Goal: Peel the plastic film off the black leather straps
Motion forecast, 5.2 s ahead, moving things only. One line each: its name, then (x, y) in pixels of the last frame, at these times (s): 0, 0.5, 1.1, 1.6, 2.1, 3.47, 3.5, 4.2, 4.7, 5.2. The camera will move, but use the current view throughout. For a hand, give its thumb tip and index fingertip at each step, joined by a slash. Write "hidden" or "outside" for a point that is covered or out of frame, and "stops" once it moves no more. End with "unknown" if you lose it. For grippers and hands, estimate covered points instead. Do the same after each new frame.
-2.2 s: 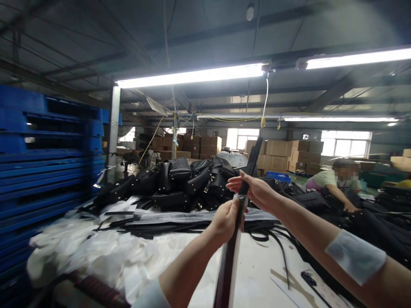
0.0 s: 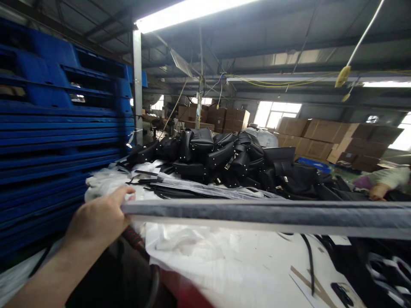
black leather straps in translucent sleeve: (270, 214) (233, 193) hidden hidden hidden hidden hidden hidden hidden hidden
translucent plastic sleeve: hidden hidden hidden hidden (226, 277) (244, 254) (245, 254) (253, 242) outside outside
left hand: (128, 205)/(131, 194) (175, 197)/(176, 182) (188, 225)/(185, 230) (234, 278)/(234, 273) (265, 282)/(259, 269) (259, 232)/(259, 241) (260, 232)/(259, 240) (261, 228)/(260, 233) outside (245, 265)/(245, 264)

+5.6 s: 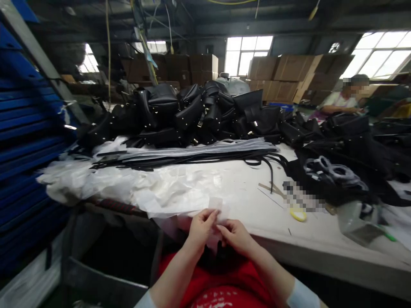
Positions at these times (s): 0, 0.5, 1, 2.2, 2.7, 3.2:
translucent plastic sleeve: (214, 231) (215, 228) (227, 215) (220, 228) (220, 214) (231, 238)
left hand: (218, 211)/(219, 213) (215, 209)/(212, 215) (228, 221)/(221, 229) (228, 210)/(220, 219) unknown
right hand: (217, 226)/(217, 231) (221, 223)/(219, 231) (228, 213)/(223, 219) (220, 225)/(215, 229) (223, 225)/(216, 227) (229, 220)/(221, 220)

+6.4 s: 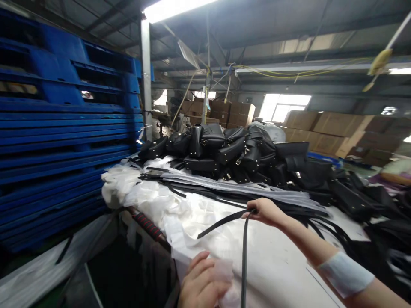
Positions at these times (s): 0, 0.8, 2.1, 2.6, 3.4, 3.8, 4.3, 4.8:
translucent plastic sleeve: (220, 275) outside outside outside outside outside outside outside
pair of black leather straps: (246, 221) (315, 306) (280, 293) (282, 291) (325, 298) (313, 299) (311, 298) (305, 297)
left hand: (231, 305)/(232, 300) outside outside outside outside outside unknown
right hand: (243, 216)/(250, 217) outside outside/(273, 306) (268, 304)/outside (332, 283)/(311, 278) (309, 288)/(291, 285) (307, 288)/(291, 287) (290, 294)/(275, 295)

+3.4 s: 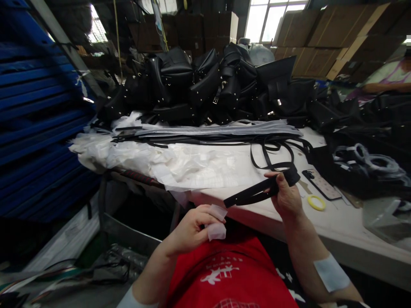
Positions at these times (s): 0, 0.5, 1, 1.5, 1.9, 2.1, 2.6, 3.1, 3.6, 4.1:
translucent plastic sleeve: (217, 226) (220, 228) (222, 228) (225, 229) (217, 225) (218, 226) (218, 226) (224, 233) (212, 225) (222, 232)
pair of black leather straps: (273, 183) (264, 185) (264, 186) (259, 186) (263, 194) (269, 198) (266, 198) (264, 192) (246, 193) (250, 194)
right hand: (279, 173)/(266, 175) (262, 180)/(252, 183) (261, 181)/(252, 184) (248, 187)/(241, 191) (268, 179)/(259, 192) (310, 170)/(286, 184) (305, 171)/(283, 185) (272, 169)/(262, 184) (247, 189)/(243, 206) (246, 184)/(246, 194)

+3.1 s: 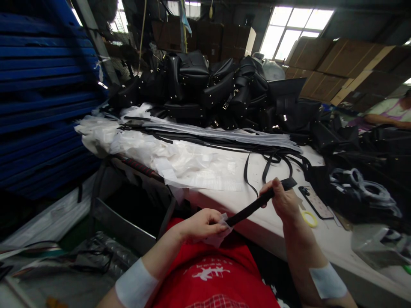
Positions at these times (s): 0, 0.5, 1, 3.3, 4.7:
translucent plastic sleeve: (220, 233) (208, 223) (216, 232) hidden (260, 178)
pair of black leather straps: (263, 198) (245, 198) (248, 199) (265, 188) (294, 140)
left hand: (230, 227)/(220, 239) (223, 205)/(222, 218) (233, 212)/(233, 222) unknown
right hand: (274, 177)/(262, 191) (247, 193)/(240, 210) (246, 189)/(245, 198) (273, 169)/(264, 183) outside/(355, 55)

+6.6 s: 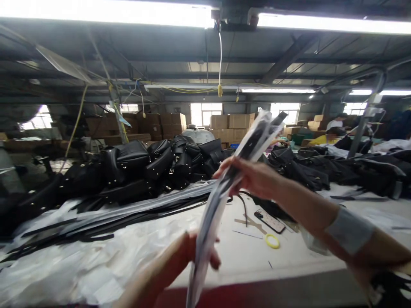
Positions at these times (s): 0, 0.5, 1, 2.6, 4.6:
translucent plastic sleeve: (215, 207) (192, 181) (184, 172) hidden hidden
pair of black leather straps: (216, 201) (193, 180) (184, 172) hidden hidden
translucent plastic sleeve: hidden hidden hidden (204, 248) (191, 294)

